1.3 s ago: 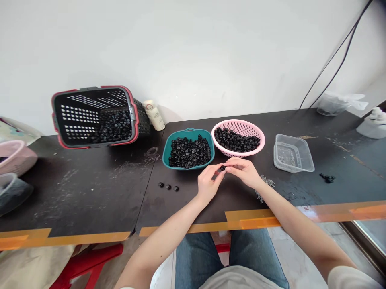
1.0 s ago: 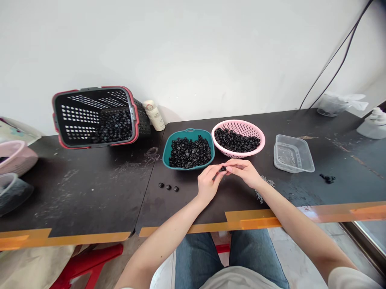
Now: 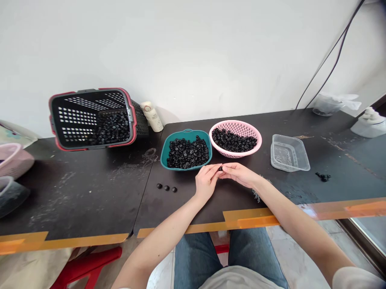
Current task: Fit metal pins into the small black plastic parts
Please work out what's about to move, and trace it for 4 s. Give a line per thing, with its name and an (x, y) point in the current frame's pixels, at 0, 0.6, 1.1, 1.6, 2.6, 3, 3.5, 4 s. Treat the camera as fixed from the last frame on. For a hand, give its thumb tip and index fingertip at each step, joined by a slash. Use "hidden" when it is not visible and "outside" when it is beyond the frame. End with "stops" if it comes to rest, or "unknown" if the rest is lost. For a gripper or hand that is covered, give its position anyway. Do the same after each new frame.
small black plastic part with pin: (220, 169) (219, 169) (217, 176) (203, 180) (175, 187) stops
small black plastic part: hidden hidden hidden hidden hidden (234, 182) (222, 170) (219, 169)
left hand: (220, 173)/(223, 165) (218, 172)/(221, 165) (216, 181)/(216, 177) (175, 187)/(176, 184) (192, 152)/(189, 153) (235, 180)/(231, 182) (222, 170)/(222, 168) (217, 165)/(222, 169)
right hand: (224, 169)/(219, 172) (222, 169)/(218, 170) (222, 177)/(218, 179) (248, 181)/(247, 177) (256, 182)/(254, 180) (255, 185)/(252, 186) (229, 164)/(226, 163) (224, 167)/(220, 167)

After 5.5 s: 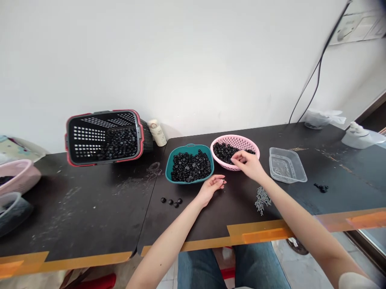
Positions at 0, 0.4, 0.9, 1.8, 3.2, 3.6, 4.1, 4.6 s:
small black plastic cap: hidden hidden (232, 161) hidden (227, 181) stops
left hand: (223, 181)/(225, 178) (222, 181)/(226, 180) (228, 185)/(229, 182) (230, 187)/(229, 182) (227, 186)/(226, 184) (227, 186)/(225, 185) (227, 186)/(223, 185) (227, 184)/(224, 188)
right hand: (233, 160)/(232, 160) (225, 160)/(225, 161) (234, 162)/(230, 160) (233, 181)/(232, 181) (228, 181)/(229, 182) (228, 182)/(229, 182) (228, 182)/(229, 182) (229, 184)/(226, 180)

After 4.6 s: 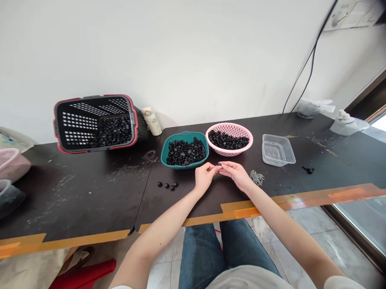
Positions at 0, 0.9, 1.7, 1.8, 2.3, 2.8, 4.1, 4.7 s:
left hand: (220, 167)/(217, 172) (219, 171)/(220, 163) (219, 169)/(220, 161) (219, 170)/(220, 161) (218, 169)/(218, 161) (217, 167)/(216, 160) (216, 168)/(218, 158) (214, 166)/(215, 156)

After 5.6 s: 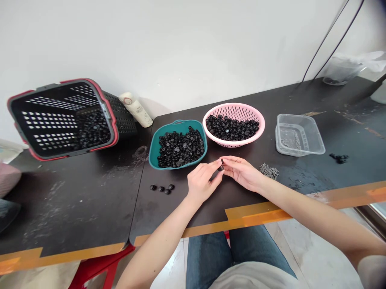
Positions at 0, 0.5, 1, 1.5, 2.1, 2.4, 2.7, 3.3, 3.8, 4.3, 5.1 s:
small black plastic part: (221, 168) (213, 162) (218, 164) (219, 165) (219, 166) (220, 167) stops
left hand: (220, 173)/(224, 163) (216, 167)/(214, 157) (219, 170)/(218, 159) (221, 171)/(220, 161) (221, 173)/(220, 161) (222, 174)/(221, 162) (222, 174)/(221, 163) (221, 174)/(221, 163) (219, 172)/(221, 162) stops
right hand: (225, 161)/(221, 158) (226, 163)/(223, 159) (225, 165)/(223, 160) (224, 166)/(223, 161) (225, 166)/(224, 162) (225, 167)/(224, 164) (225, 168)/(226, 166) (225, 169)/(221, 163) (224, 167)/(225, 166) (224, 168)/(229, 163) (223, 169)/(219, 172)

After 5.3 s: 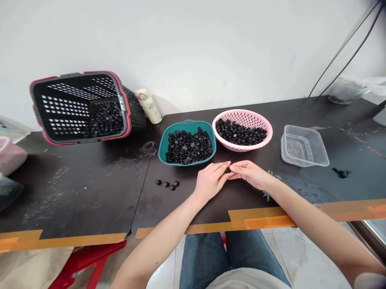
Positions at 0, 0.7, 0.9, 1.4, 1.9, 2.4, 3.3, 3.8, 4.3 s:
small black plastic part: (228, 170) (227, 170) (228, 173) (207, 177) (188, 181) (170, 184) stops
small black plastic part: hidden hidden hidden hidden hidden hidden hidden (234, 176) (227, 171)
metal pin: hidden hidden hidden hidden hidden hidden hidden (239, 165) (228, 168)
left hand: (230, 175)/(231, 164) (229, 175)/(230, 165) (229, 175)/(231, 165) (229, 173)/(232, 165) (194, 184)/(197, 180) (178, 161)/(178, 158) (189, 149)/(187, 149) (234, 170)/(236, 175) (226, 166)/(227, 170)
right hand: (231, 169)/(225, 171) (230, 173)/(223, 173) (229, 173)/(226, 174) (229, 172)/(224, 173) (227, 174)/(225, 176) (252, 173)/(248, 170) (265, 189)/(266, 191) (243, 168)/(240, 165) (233, 169)/(231, 169)

